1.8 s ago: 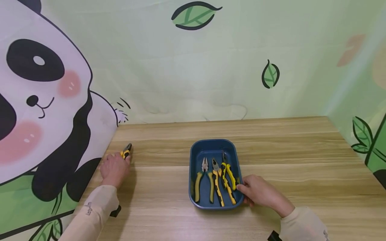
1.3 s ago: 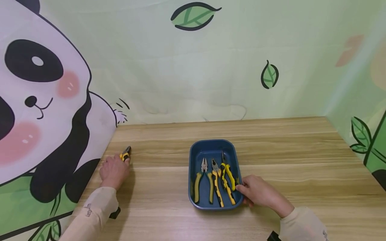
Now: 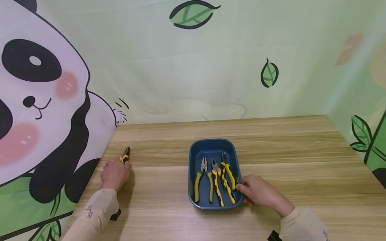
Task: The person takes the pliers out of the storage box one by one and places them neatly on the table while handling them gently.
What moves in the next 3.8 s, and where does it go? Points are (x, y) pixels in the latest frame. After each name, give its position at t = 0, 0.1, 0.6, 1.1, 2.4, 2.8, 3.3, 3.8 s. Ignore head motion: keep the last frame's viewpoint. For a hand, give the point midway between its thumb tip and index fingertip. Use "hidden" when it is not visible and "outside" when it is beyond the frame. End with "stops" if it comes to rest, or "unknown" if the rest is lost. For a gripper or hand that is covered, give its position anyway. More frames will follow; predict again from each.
left hand: (126, 161) (126, 161) (126, 161) (126, 162) (126, 162) (122, 160) (121, 152) (120, 146)

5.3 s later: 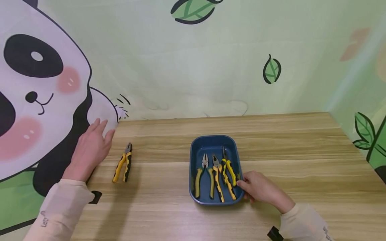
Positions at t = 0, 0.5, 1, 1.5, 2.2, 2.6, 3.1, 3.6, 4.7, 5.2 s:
left hand: (115, 124) (118, 124) (125, 124) (133, 126) (150, 129) (159, 130) (168, 133) unknown

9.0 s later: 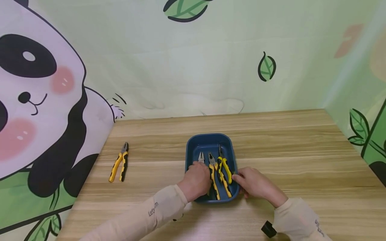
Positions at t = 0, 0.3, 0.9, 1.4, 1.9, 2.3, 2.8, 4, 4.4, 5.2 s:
pliers with pale yellow and teal handles: (201, 169) (202, 169) (201, 169) (201, 168) (202, 167) (202, 167) (204, 165) (205, 158) (206, 157) (202, 152)
left hand: (202, 170) (202, 173) (201, 176) (201, 175) (202, 174) (202, 174) (203, 172) (204, 162) (207, 157) (204, 156)

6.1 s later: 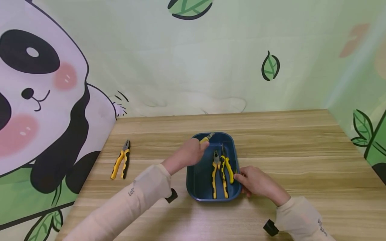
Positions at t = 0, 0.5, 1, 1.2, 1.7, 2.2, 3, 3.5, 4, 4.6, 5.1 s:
pliers with pale yellow and teal handles: (202, 143) (200, 139) (197, 134) (194, 133) (189, 128) (181, 125) (167, 124) (163, 124) (161, 124) (158, 125) (157, 126)
left hand: (202, 148) (199, 144) (197, 140) (195, 138) (190, 134) (183, 131) (169, 129) (166, 130) (164, 126) (160, 123) (159, 124)

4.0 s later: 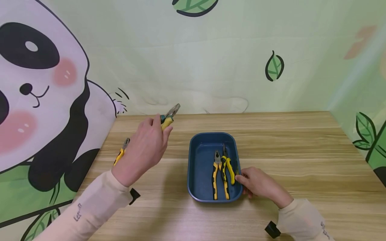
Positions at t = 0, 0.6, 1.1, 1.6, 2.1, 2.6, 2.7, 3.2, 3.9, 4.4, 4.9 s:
pliers with pale yellow and teal handles: (163, 123) (160, 124) (159, 126) (154, 127) (147, 128) (141, 129) (139, 129) (135, 129) (126, 130) (120, 131) (115, 131)
left hand: (166, 125) (162, 122) (161, 124) (156, 124) (150, 127) (143, 129) (143, 130) (137, 129) (129, 127) (123, 131) (119, 130)

